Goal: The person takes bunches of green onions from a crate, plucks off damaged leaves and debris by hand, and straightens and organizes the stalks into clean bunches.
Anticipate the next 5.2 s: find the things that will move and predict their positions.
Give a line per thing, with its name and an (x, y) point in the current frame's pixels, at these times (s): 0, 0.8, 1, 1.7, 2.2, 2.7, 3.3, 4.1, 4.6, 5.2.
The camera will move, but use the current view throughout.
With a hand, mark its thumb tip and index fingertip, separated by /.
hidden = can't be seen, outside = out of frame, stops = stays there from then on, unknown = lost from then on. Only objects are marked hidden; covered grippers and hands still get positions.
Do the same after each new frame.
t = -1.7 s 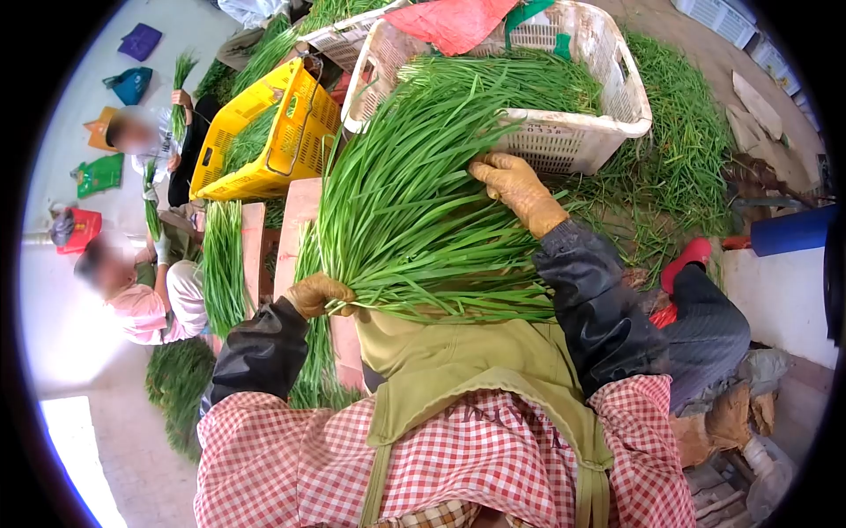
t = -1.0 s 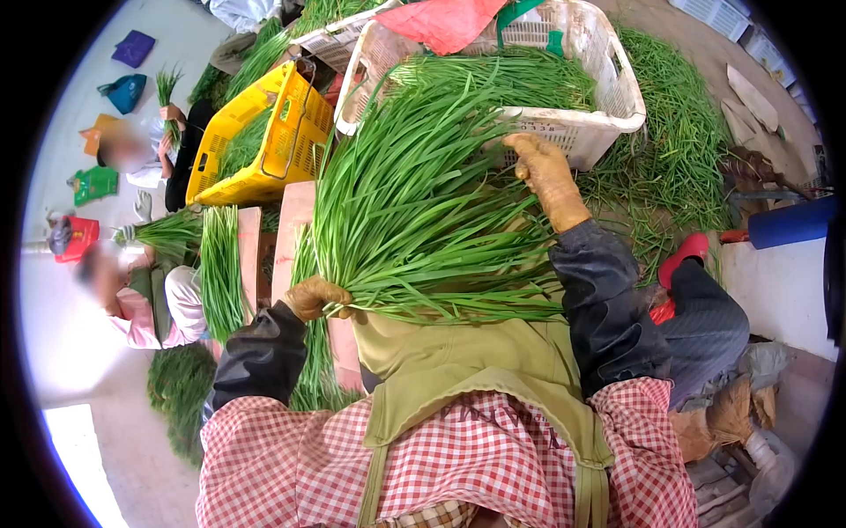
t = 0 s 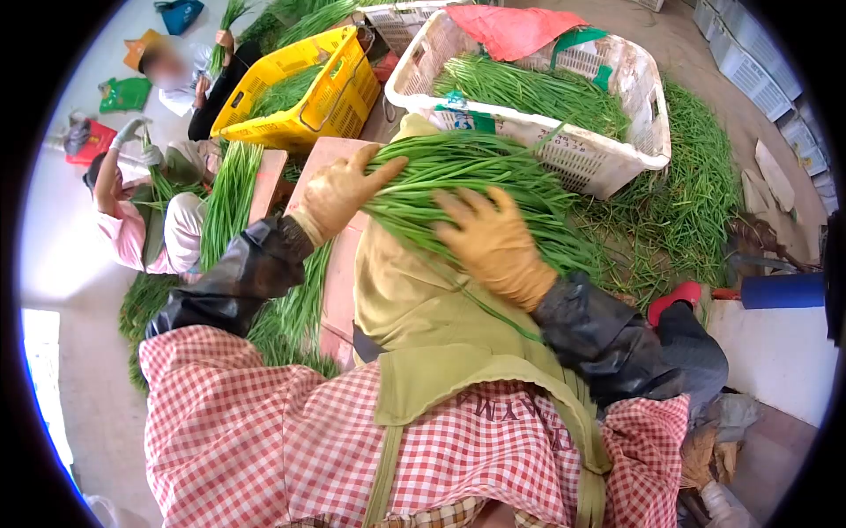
bunch of green onions: (463, 185) (495, 197) (500, 199) (495, 208) (483, 217) (475, 222) (478, 217) (487, 213) (436, 220) (424, 204)
left hand: (365, 184)/(404, 159) (385, 194)/(409, 164) (386, 193)/(413, 166) (375, 198)/(408, 173) (359, 219)/(389, 190) (354, 224)/(379, 192) (356, 226)/(380, 191) (388, 161)/(440, 140) (383, 168)/(411, 143) (431, 240)/(420, 182)
right hand: (464, 238)/(457, 221) (669, 178)/(667, 174) (644, 146)/(631, 154) (634, 205)/(628, 215) (601, 160)/(597, 154) (646, 180)/(641, 215) (634, 209)/(628, 224) (535, 52)/(541, 14) (430, 261)/(448, 165) (429, 251)/(445, 167)

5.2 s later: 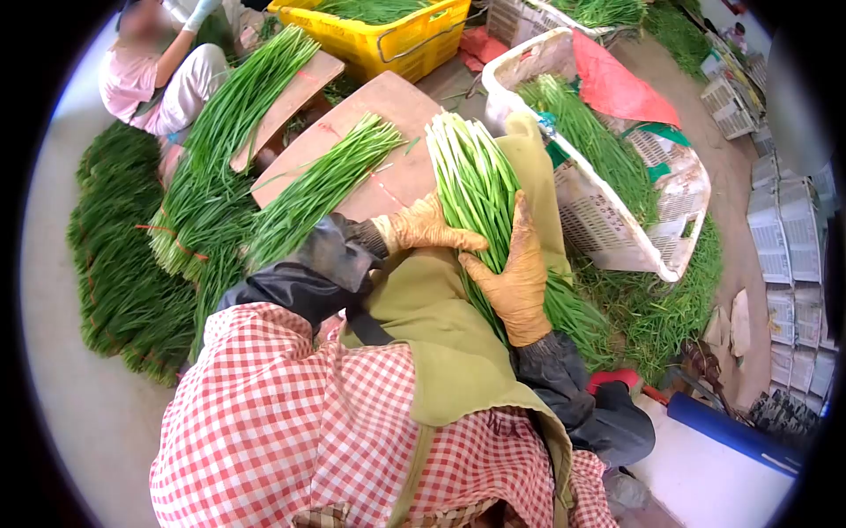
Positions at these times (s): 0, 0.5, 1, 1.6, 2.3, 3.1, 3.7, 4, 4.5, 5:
bunch of green onions: (486, 211) (488, 177) (502, 316) (497, 311) (514, 286) (508, 285) (508, 276) (508, 279) (508, 285) (508, 287)
left hand: (478, 250)/(487, 185) (576, 179)/(576, 187) (538, 328)/(538, 331) (535, 314)/(539, 316) (525, 257)/(534, 283) (526, 251)/(533, 269) (514, 234)/(533, 248) (510, 233)/(531, 249) (517, 236)/(527, 252) (520, 236)/(531, 260)
right hand: (467, 255)/(529, 193) (534, 253)/(562, 182) (599, 320)/(587, 319) (554, 318)/(550, 299) (669, 277)/(644, 256) (567, 305)/(581, 298) (563, 305)/(574, 291) (575, 294)/(580, 291) (592, 306)/(590, 292) (567, 308)/(576, 310)

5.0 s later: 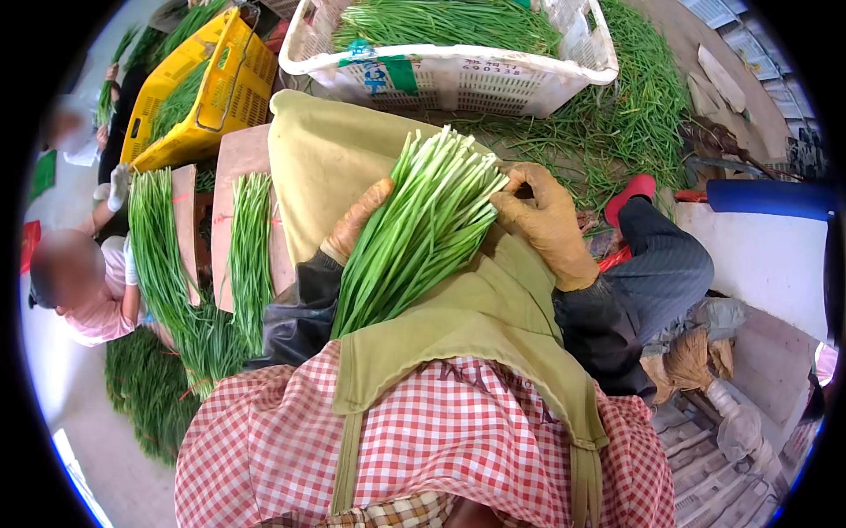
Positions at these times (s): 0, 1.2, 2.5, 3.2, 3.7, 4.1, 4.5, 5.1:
bunch of green onions: (414, 231) (406, 228) (391, 222) (385, 265) (225, 285) (248, 276) (245, 263) (231, 230)
left hand: (378, 181)/(421, 185) (376, 180)/(415, 181) (350, 177)/(411, 176) (386, 211)/(426, 207) (171, 270)/(204, 244) (211, 341)/(216, 335) (191, 236)/(156, 228) (250, 230)/(206, 215)
right hand: (494, 201)/(508, 194) (464, 207)/(466, 188) (540, 80)/(464, 79) (369, 149)/(360, 105) (168, 180)/(181, 182) (221, 181)/(225, 183) (226, 178)/(233, 179) (183, 173)/(194, 149)

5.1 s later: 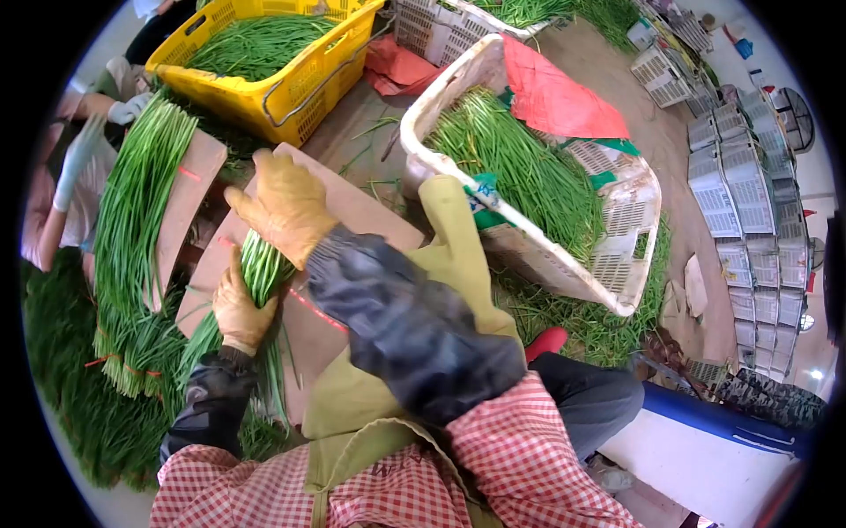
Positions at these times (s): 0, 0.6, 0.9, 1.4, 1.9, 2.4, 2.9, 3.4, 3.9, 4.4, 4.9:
bunch of green onions: hidden hidden (485, 140) (508, 143) (583, 177) (684, 249) (640, 391) (606, 381) (583, 357) (575, 344) (561, 352)
left hand: (274, 294)/(232, 247) (272, 301)/(238, 254) (274, 287)/(240, 244) (274, 291)/(239, 247) (313, 252)/(264, 187) (716, 265)/(729, 187) (712, 332)/(719, 328) (646, 316)/(656, 317) (609, 291)/(624, 292) (611, 264)/(619, 269) (606, 299)/(606, 299)
right hand: (244, 196)/(270, 168) (462, 120)/(487, 92) (457, 121)/(472, 106) (508, 103)/(506, 95) (609, 139)/(612, 128) (751, 191)/(753, 163) (797, 349)/(778, 278) (681, 391)/(659, 357) (672, 325)/(658, 309) (643, 341)/(610, 312) (601, 347)/(581, 325)

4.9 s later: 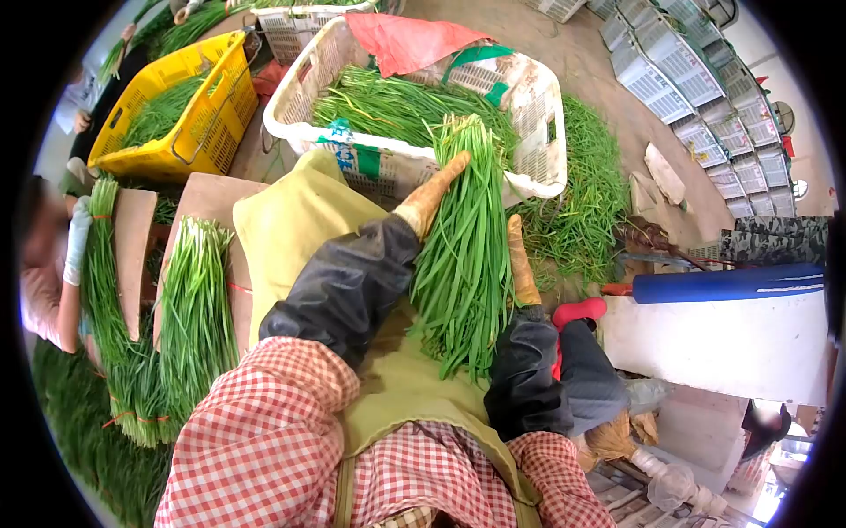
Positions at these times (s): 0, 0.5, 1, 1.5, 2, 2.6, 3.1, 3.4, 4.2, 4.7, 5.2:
bunch of green onions: (465, 244) (458, 244) (474, 252) (471, 258) (496, 256) (520, 298) (706, 179) (573, 154) (475, 234) (430, 262) (588, 131)
left hand: (463, 157)/(479, 166) (468, 232)/(475, 235) (496, 279)/(498, 283) (476, 276)/(486, 283) (534, 287)/(530, 291) (504, 311)/(508, 321) (668, 254)/(665, 283) (604, 195)/(625, 218) (481, 258)/(489, 263) (359, 330)/(371, 307) (557, 73)/(545, 59)
right hand: (516, 225)/(494, 217) (475, 239)/(460, 237) (466, 293)/(477, 274) (574, 242)/(552, 251) (491, 313)/(501, 290) (556, 309)/(556, 304) (742, 225)/(748, 209) (599, 221)/(597, 226) (533, 269)/(489, 269) (522, 231)/(506, 215) (488, 281)/(494, 290)

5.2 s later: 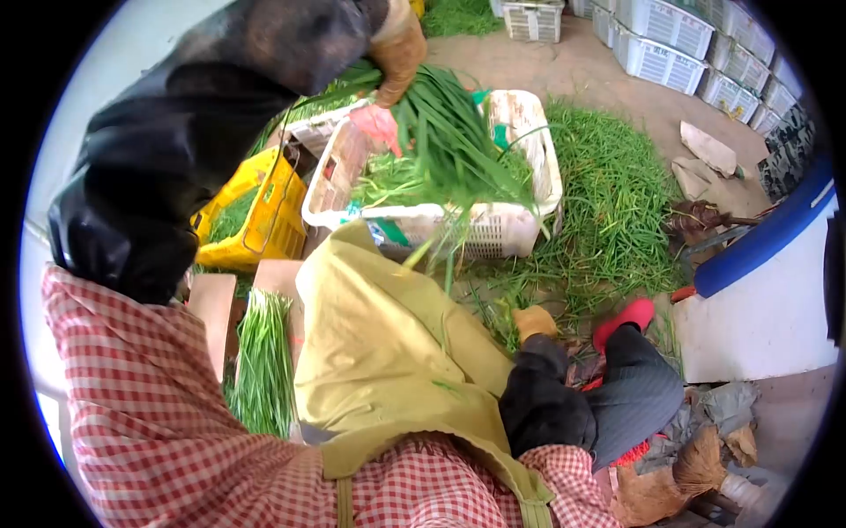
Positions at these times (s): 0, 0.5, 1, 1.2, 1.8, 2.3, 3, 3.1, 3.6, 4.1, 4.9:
bunch of green onions: (443, 132) (401, 239) (372, 303) (377, 298) (369, 277) (368, 282) (378, 285) (379, 280) (380, 274) (370, 281) (426, 228)
left hand: (367, 114)/(368, 108) (319, 256)/(332, 226) (301, 345)/(300, 306) (315, 350)/(305, 309) (314, 351)/(301, 304) (309, 346)/(304, 299) (311, 333)/(300, 288) (315, 336)/(303, 293) (328, 343)/(320, 304) (322, 340)/(310, 292) (320, 286)/(329, 284)
right hand: (505, 311)/(521, 321) (467, 236)/(480, 207) (561, 259)/(564, 268) (547, 254)/(538, 258) (539, 316)/(553, 317) (404, 256)/(432, 235) (524, 226)/(527, 222) (565, 256)/(574, 247) (470, 227)/(469, 225) (410, 254)/(421, 240) (511, 253)/(488, 251)

